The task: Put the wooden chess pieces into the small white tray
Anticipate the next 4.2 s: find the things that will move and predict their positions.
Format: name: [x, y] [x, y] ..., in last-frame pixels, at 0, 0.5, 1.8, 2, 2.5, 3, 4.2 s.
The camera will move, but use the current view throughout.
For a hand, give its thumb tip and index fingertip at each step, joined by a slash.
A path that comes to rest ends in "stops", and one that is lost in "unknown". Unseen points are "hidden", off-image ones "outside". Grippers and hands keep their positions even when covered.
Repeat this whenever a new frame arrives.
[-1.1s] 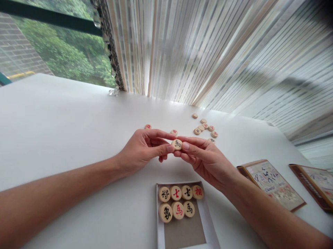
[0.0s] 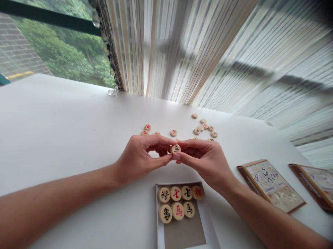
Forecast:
round wooden chess piece with black horse character: [176, 149] [176, 155] [178, 157] [176, 156] [178, 154] [177, 157] [176, 149]
left hand: [176, 157]/[179, 146] [178, 160]/[181, 155] [178, 163]/[180, 156] [179, 163]/[181, 156] [179, 162]/[179, 153] [179, 164]/[179, 154] [177, 155]/[177, 145]
right hand: [172, 160]/[174, 146] [172, 156]/[175, 156] [171, 165]/[177, 158] [173, 155]/[175, 158] [172, 166]/[174, 156] [175, 155]/[175, 158] [175, 156]/[173, 147]

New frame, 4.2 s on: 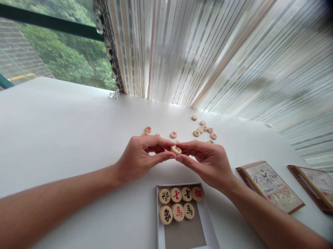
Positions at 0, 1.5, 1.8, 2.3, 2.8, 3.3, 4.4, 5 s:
round wooden chess piece with black horse character: [176, 150] [177, 158] [177, 160] [178, 159] [178, 155] [182, 171] [191, 212] [191, 212]
left hand: [177, 156]/[177, 147] [178, 166]/[180, 156] [178, 165]/[181, 159] [180, 168]/[181, 157] [176, 158]/[180, 154] [176, 170]/[183, 165] [168, 159]/[179, 164] [168, 159]/[179, 164]
right hand: [175, 158]/[174, 148] [171, 168]/[177, 166] [170, 167]/[178, 169] [173, 165]/[179, 170] [178, 161]/[172, 155] [181, 183]/[178, 171] [194, 218]/[192, 209] [193, 216]/[191, 208]

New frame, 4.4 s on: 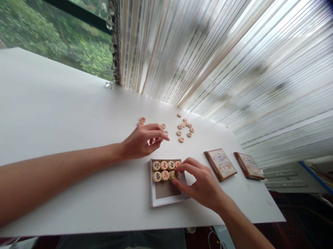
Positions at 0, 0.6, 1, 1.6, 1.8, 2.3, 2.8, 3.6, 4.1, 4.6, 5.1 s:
left hand: [161, 139]/[169, 142] [161, 139]/[169, 142] [160, 137]/[167, 138] [149, 118]/[152, 119] [150, 119]/[153, 121] [154, 124]/[155, 126] [152, 126]/[155, 128] [152, 125]/[155, 128] [152, 126]/[154, 128] [152, 125]/[154, 128] [150, 121]/[152, 120]
right hand: [175, 179]/[175, 173] [175, 178]/[174, 173] [186, 157]/[185, 152] [181, 119]/[180, 122] [179, 123]/[178, 125] [174, 129]/[172, 132] [176, 130]/[174, 132] [181, 131]/[180, 133] [180, 132]/[179, 134] [185, 133]/[179, 134] [187, 131]/[180, 131]

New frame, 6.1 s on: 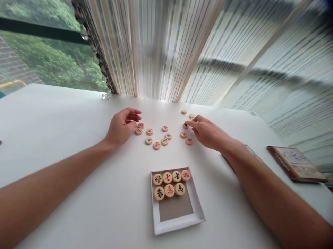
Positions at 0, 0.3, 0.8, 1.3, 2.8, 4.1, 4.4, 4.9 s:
round wooden chess piece with black chariot character: [186, 125] [188, 129] [189, 131] [188, 131] [187, 133] [187, 133] [188, 133] [186, 126]
left hand: [136, 124]/[140, 115] [137, 124]/[141, 115] [137, 126]/[143, 118] [136, 126]/[142, 119] [144, 129]/[150, 130] [144, 129]/[150, 130] [144, 130]/[150, 131] [156, 133]/[157, 132]
right hand: [193, 128]/[185, 125] [191, 131]/[187, 130] [189, 134]/[188, 134] [189, 133]/[184, 131] [194, 128]/[184, 123] [191, 131]/[185, 129] [189, 134]/[185, 134] [182, 127]/[181, 124]

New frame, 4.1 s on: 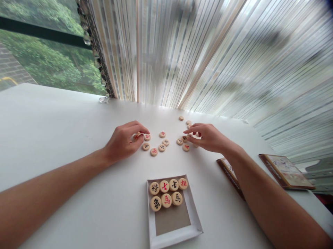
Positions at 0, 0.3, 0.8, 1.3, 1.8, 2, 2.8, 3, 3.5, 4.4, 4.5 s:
round wooden chess piece with black chariot character: [185, 139] [185, 139] [184, 133] [166, 146] [166, 146] [165, 147] [165, 143] [165, 144] [167, 147] stops
left hand: [142, 134]/[148, 136] [142, 135]/[148, 136] [154, 139]/[156, 138] [168, 149]/[167, 149] [168, 149]/[167, 146] [168, 151]/[167, 147] [167, 149]/[167, 137] [169, 152]/[167, 137] [170, 157]/[171, 143] stops
right hand: [188, 137]/[183, 135] [187, 141]/[182, 140] [181, 134]/[180, 131] [164, 149]/[162, 141] [162, 154]/[163, 142] [162, 156]/[164, 145] [166, 144]/[164, 140] [165, 144]/[163, 141] [162, 160]/[161, 143] [163, 157]/[159, 146] [161, 158]/[159, 146]

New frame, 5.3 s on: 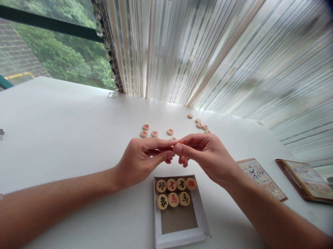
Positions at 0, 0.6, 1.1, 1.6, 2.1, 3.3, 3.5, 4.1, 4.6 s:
left hand: [176, 156]/[183, 144] [176, 158]/[183, 142] [176, 155]/[183, 142] [178, 155]/[183, 141] [180, 160]/[183, 144] [178, 154]/[179, 140] [178, 155]/[180, 141] [178, 149]/[180, 146] [177, 156]/[179, 139]
right hand: [171, 153]/[172, 150] [173, 167]/[171, 150] [175, 156]/[168, 144] [175, 163]/[167, 145] [173, 160]/[168, 147] [175, 161]/[172, 143] [175, 162]/[172, 143] [172, 160]/[172, 147] [176, 158]/[175, 155]

